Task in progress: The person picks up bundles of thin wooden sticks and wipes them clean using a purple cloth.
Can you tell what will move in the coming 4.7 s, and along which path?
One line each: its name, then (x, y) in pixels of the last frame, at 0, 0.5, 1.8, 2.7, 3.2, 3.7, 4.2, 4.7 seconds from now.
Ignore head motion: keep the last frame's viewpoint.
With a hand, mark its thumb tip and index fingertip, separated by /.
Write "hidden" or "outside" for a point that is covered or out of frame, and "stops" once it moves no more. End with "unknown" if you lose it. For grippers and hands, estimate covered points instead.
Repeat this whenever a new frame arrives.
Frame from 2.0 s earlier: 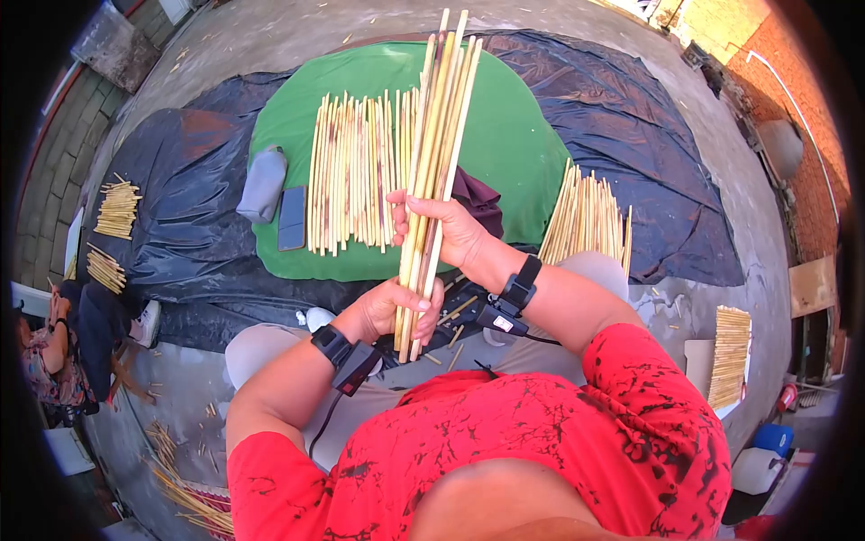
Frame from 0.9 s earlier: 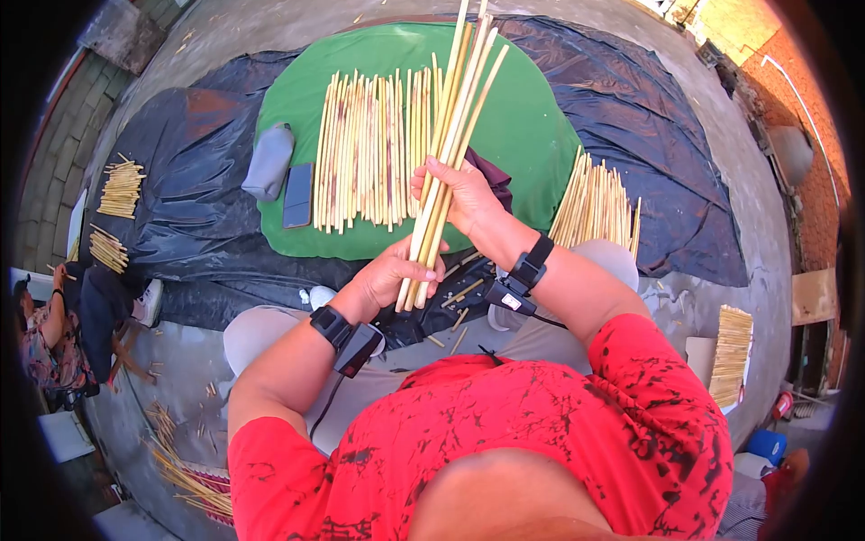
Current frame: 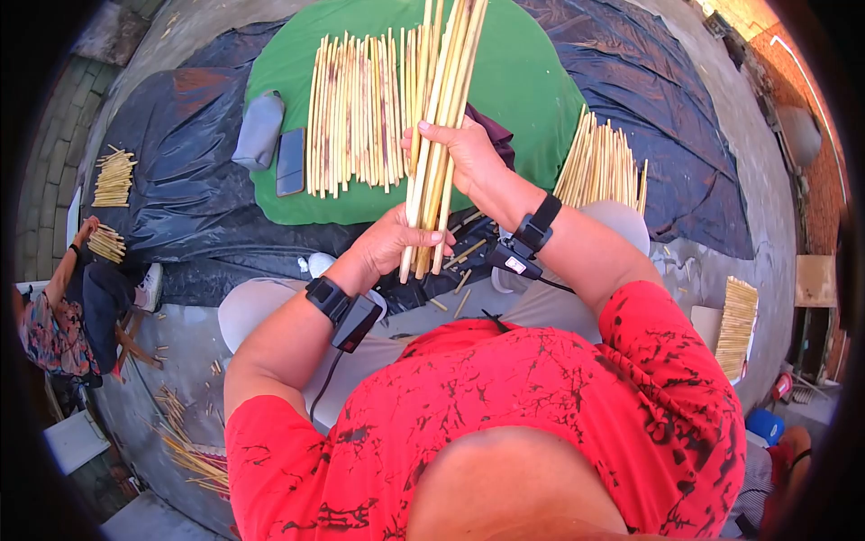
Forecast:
bundle of thin wooden sticks: (441, 135) (481, 130) (412, 139) (423, 142) (383, 101) (401, 90) stops
left hand: (441, 232)/(449, 209) (442, 211)/(460, 205) (423, 218)/(419, 198) (436, 230)/(438, 202) (390, 170)/(387, 149) (383, 147)/(375, 128) (409, 127)/(386, 101) (694, 255)/(716, 179)
right hand: (421, 121)/(423, 112) (425, 119)/(425, 105) (416, 132)/(429, 119) (421, 132)/(416, 121) (423, 145)/(428, 129) (435, 134)/(441, 126) (531, 174)/(520, 171) (712, 370)/(709, 361)

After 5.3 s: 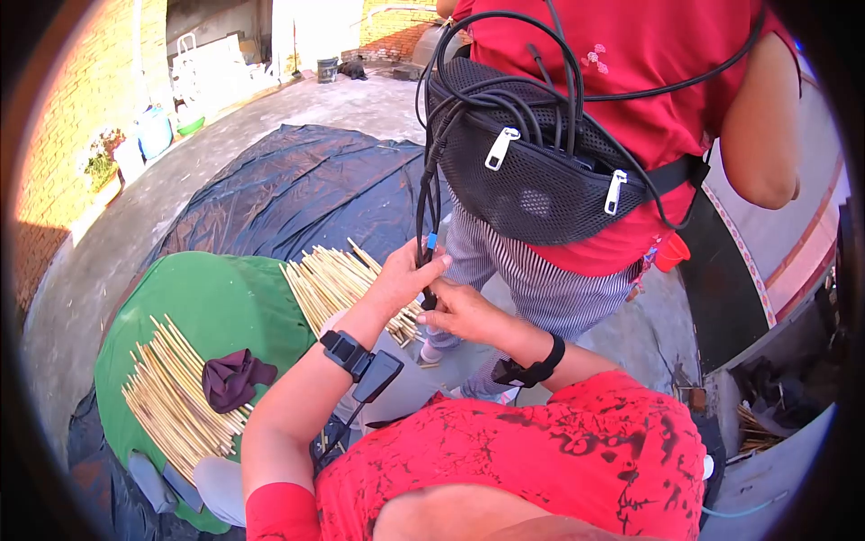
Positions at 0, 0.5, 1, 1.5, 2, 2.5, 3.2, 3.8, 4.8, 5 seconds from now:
looped black cable: (430, 230) (400, 229) (617, 213) (668, 138) (616, 36) (582, 29) (577, 94) (650, 42) outside outside
pink binder clip: (386, 268) (386, 268) (386, 268) (386, 268) (386, 268) (386, 268) (386, 268) (565, 121) outside hidden
left hand: (451, 265)/(440, 247) (417, 255)/(437, 257) (618, 339)/(623, 237) (548, 176)/(574, 148) (536, 172)/(534, 162) (542, 166)/(541, 156) (522, 228)/(487, 204) (597, 136)/(569, 115) (652, 39)/outside outside
right hand: (419, 320)/(423, 287) (414, 354)/(407, 268) (606, 310)/(603, 281) (750, 60)/(714, 49) outside outside outside/(636, 3) unknown

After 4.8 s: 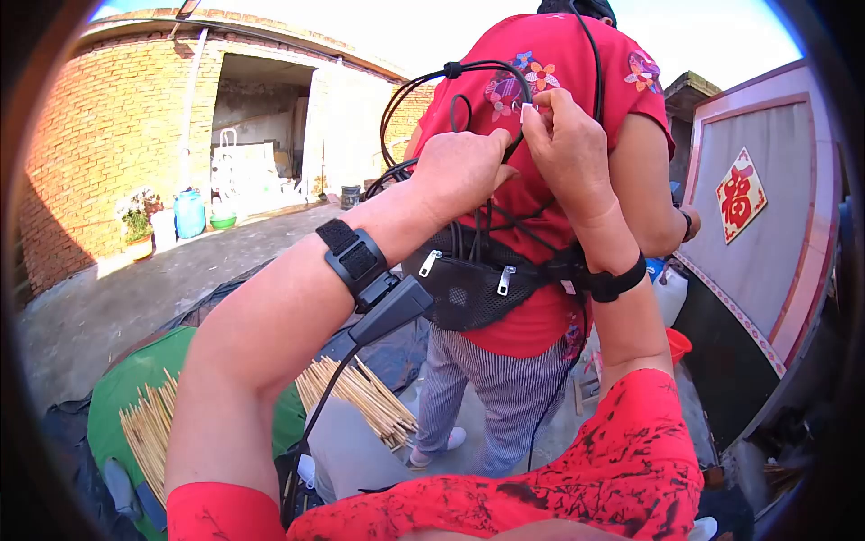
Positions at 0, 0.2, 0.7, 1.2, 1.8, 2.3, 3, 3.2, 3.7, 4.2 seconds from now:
looped black cable: (459, 101) (439, 83) (459, 33) (449, 57) (431, 64) (430, 68) (416, 71) (421, 73) (432, 71) (432, 82)
left hand: (517, 168)/(495, 145) (507, 125)/(491, 102) (460, 44)/(454, 50) (491, 81)/(476, 68) (455, 55)/(455, 57) (461, 61)/(464, 58) (454, 59)/(457, 55) (454, 63)/(456, 58) (448, 60)/(448, 59) (449, 55)/(450, 57)
right hand: (531, 106)/(541, 106) (512, 59)/(516, 56) (485, 12)/(493, 15) (494, 49)/(494, 46) (462, 42)/(458, 29) (463, 51)/(459, 31) (460, 45)/(457, 38) (459, 41)/(461, 36) (465, 29)/(469, 30) (462, 45)/(471, 40)

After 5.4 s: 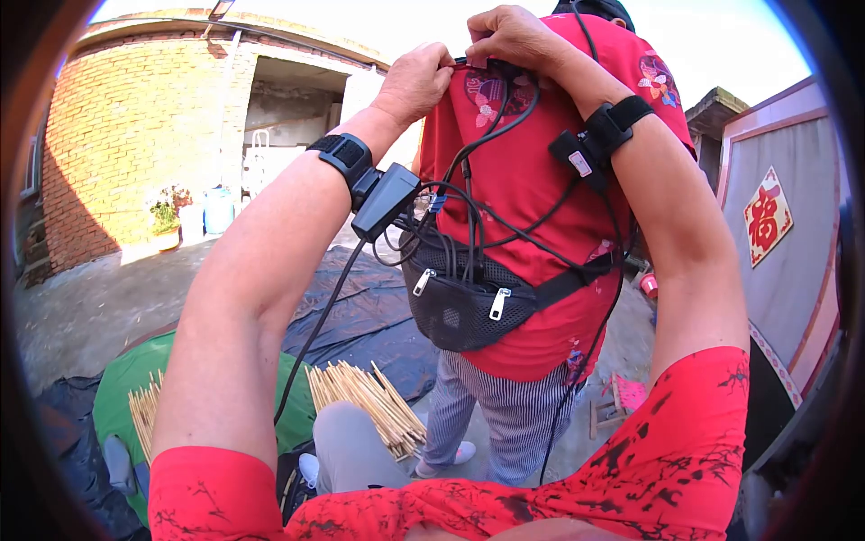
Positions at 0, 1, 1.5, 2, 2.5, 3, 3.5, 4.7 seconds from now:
purple cloth: hidden hidden hidden hidden (241, 429) (241, 429) (241, 429) (226, 402)
looped black cable: (480, 101) (479, 101) (478, 107) (479, 105) (458, 141) (458, 141) hidden hidden
left hand: (451, 63)/(446, 59) (456, 60)/(449, 56) (455, 60)/(449, 56) (448, 57)/(445, 52) (369, 94)/(378, 54) unknown
right hand: (472, 51)/(487, 49) (470, 54)/(477, 51) (469, 61)/(473, 52) (474, 60)/(480, 44) outside unknown

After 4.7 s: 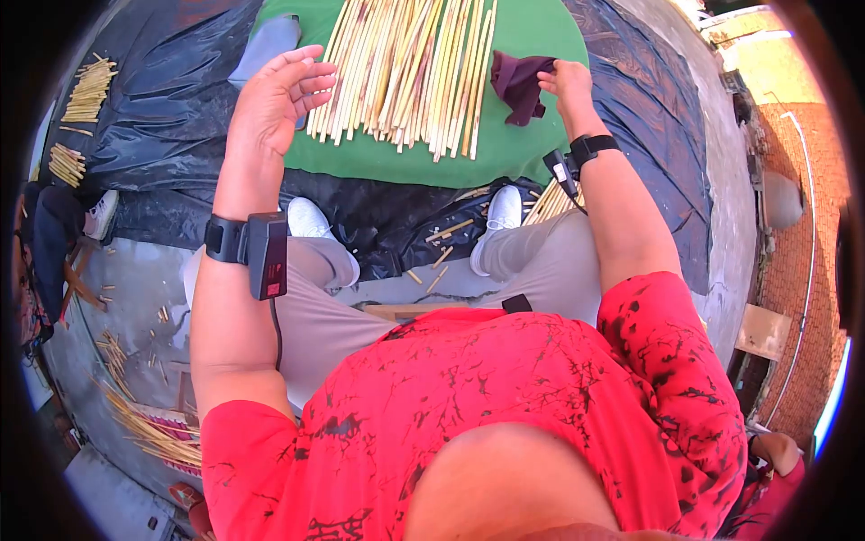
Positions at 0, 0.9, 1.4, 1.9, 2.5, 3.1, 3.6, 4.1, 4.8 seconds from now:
bundle of thin wooden sticks: (409, 73) (409, 73) (409, 73) (412, 50) (424, 54) (424, 33) (378, 85) (381, 61) (402, 53)
left hand: (311, 54)/(322, 44) (277, 43)/(277, 39) (287, 37)/(291, 34) (289, 41)/(291, 36) (297, 34)/(304, 30) (323, 32)/(325, 27) (371, 28)/(383, 7) (397, 3)/outside (446, 41)/(431, 25)
right hand: (555, 57)/(550, 59) outside (380, 80)/(425, 70) (384, 79)/(422, 72) (408, 73)/(420, 76) (403, 48)/(404, 36) (368, 133)/(361, 117) (409, 154)/(410, 127) (492, 76)/(439, 85)

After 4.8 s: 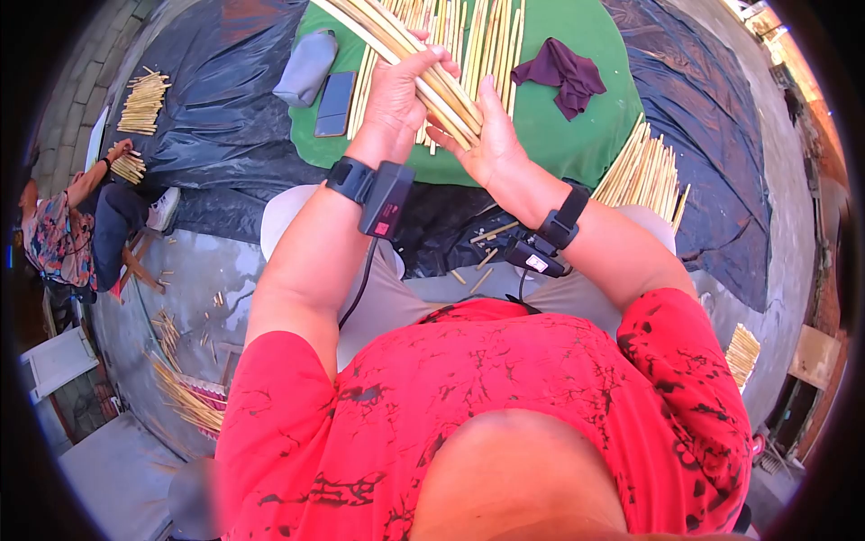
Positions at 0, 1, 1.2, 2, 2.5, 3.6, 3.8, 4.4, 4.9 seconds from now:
bundle of thin wooden sticks: (412, 61) (486, 71) (479, 75) (483, 100) (501, 104) (530, 61) (522, 49) (549, 28) (553, 70)
left hand: (438, 46)/(425, 33) (489, 146)/(493, 154) (479, 138)/(480, 147) (495, 167)/(491, 155) (494, 184)/(490, 172) (490, 197)/(491, 172) (489, 189)/(492, 167) (489, 179)/(492, 157) (480, 189)/(483, 162)
right hand: (494, 74)/(447, 89) (470, 70)/(462, 69) (469, 75)/(466, 68) (463, 115)/(463, 115) (483, 112)/(483, 112) (525, 85)/(537, 72) (523, 77)/(536, 62) (537, 51)/(558, 43) (543, 97)/(560, 95)

